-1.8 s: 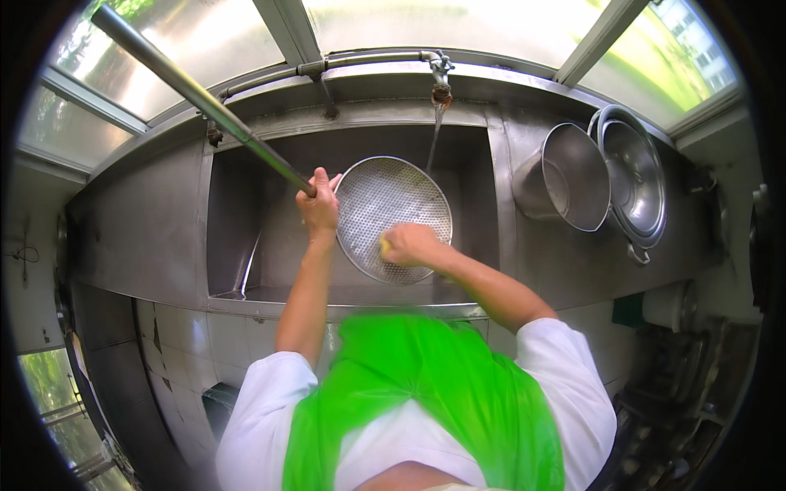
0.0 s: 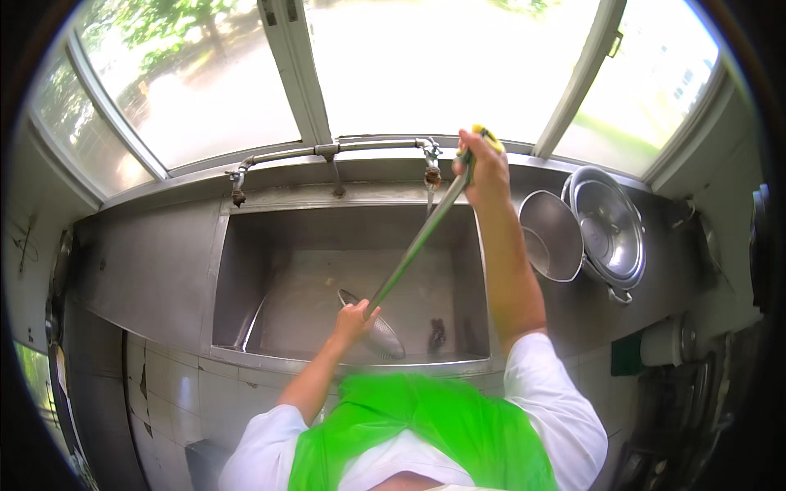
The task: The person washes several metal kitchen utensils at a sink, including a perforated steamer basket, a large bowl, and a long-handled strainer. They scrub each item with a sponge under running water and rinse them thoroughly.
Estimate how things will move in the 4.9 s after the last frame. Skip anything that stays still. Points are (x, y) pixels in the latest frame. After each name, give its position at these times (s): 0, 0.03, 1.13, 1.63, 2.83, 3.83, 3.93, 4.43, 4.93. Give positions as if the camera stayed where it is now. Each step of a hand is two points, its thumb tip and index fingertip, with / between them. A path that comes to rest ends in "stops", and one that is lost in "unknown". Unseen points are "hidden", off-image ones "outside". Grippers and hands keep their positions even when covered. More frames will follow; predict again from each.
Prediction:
long-handled perforated metal strainer: (381, 330) (381, 332) (400, 265) (412, 242) (413, 301) (396, 265) (397, 267) (390, 255) (387, 232)
yellow sponge: (488, 137) (493, 129) (533, 243) stops
left hand: (381, 308)/(366, 308) (377, 313)/(363, 314) (400, 246)/(401, 249) (340, 142)/(354, 166) (425, 239)/(424, 235) (311, 273)/(333, 269) (312, 277)/(332, 271) (305, 270)/(327, 268) (341, 241)/(358, 235)
right hand: (457, 140)/(459, 144) (468, 120)/(470, 128) (424, 203)/(416, 209) (422, 193)/(409, 200) (400, 179)/(405, 193) (434, 224)/(422, 227) (424, 217)/(412, 222) (405, 251)/(416, 234) (434, 218)/(421, 224)

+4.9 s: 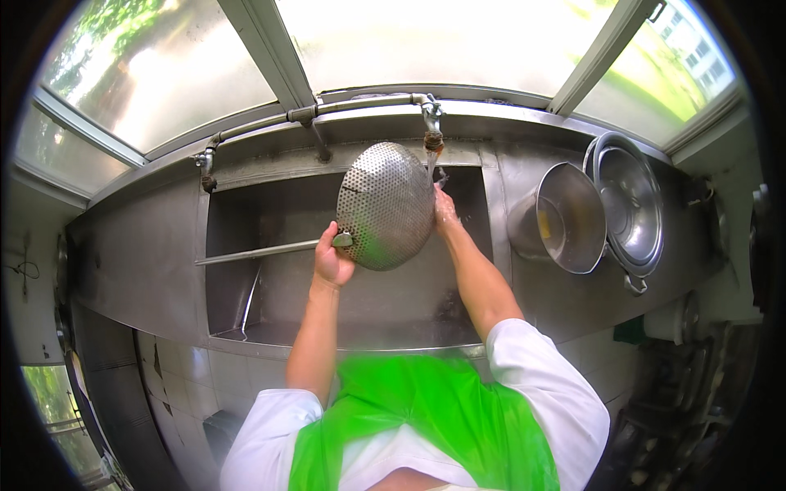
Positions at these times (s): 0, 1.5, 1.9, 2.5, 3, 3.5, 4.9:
long-handled perforated metal strainer: (383, 209) (425, 222) (424, 227) (404, 219) (362, 253) (344, 301) (328, 308)
left hand: (331, 222)/(350, 214) (395, 177)/(408, 184) (381, 172)/(406, 182) (362, 178)/(380, 186) (313, 233)/(316, 244) (321, 289)/(318, 303) (343, 287)/(333, 285)
right hand: (438, 183)/(423, 189) (437, 170)/(430, 174) (438, 160)/(431, 168) (407, 168)/(406, 174) (451, 104)/(452, 92) (465, 96)/(458, 107) (502, 300)/(519, 291)

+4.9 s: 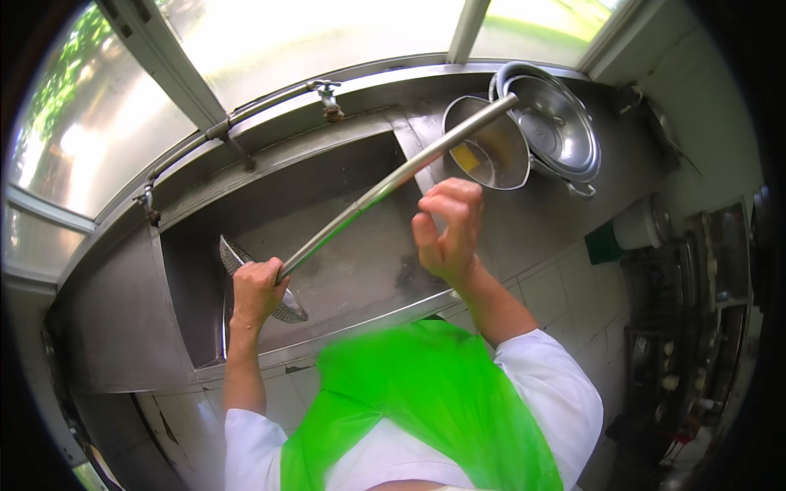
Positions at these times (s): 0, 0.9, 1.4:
long-handled perforated metal strainer: (280, 297) (566, 122) (558, 127)
left hand: (288, 273)/(277, 273) (274, 264)/(275, 263) (241, 317)/(229, 321)
right hand: (416, 214)/(427, 198) (581, 187)/(573, 194) (584, 180)/(570, 168)

